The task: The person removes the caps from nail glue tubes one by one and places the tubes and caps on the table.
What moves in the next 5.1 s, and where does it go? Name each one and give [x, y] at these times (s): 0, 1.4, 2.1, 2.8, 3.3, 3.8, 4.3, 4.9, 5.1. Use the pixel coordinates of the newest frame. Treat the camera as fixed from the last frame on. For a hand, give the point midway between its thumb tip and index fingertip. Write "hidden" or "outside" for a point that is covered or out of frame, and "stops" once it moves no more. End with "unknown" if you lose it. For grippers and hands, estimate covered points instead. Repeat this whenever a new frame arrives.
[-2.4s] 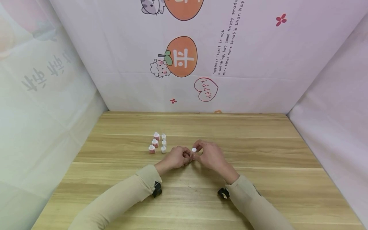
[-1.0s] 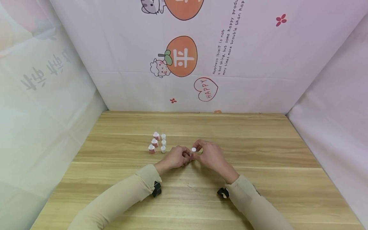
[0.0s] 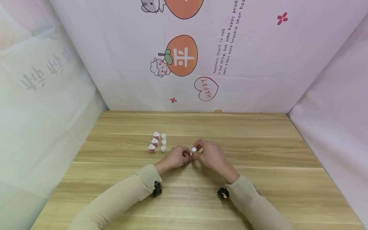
right hand: [196, 152] [196, 152] [196, 152] [196, 151] [196, 151] [196, 151] [195, 151] [197, 146] [197, 145]

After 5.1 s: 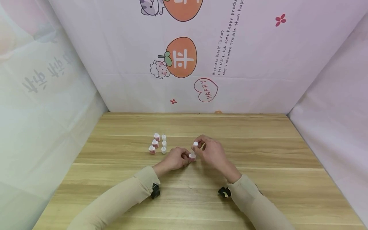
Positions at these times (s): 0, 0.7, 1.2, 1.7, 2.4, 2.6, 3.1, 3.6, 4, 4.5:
small pink glue tube with white top: [192, 158] [185, 159] [177, 160] [171, 161] [165, 162] [164, 162] [160, 161] [156, 160] stops
white pointed glue cap: [195, 144] [196, 145] [195, 149] [193, 152] [188, 155] [185, 155] [180, 156] [174, 156] [170, 156] [166, 156]
left hand: [193, 160] [187, 162] [179, 163] [173, 164] [166, 165] [165, 164] [162, 164] [158, 163] stops
right hand: [197, 146] [197, 146] [197, 150] [194, 152] [189, 156] [187, 157] [182, 157] [177, 157] [173, 157] [170, 157]

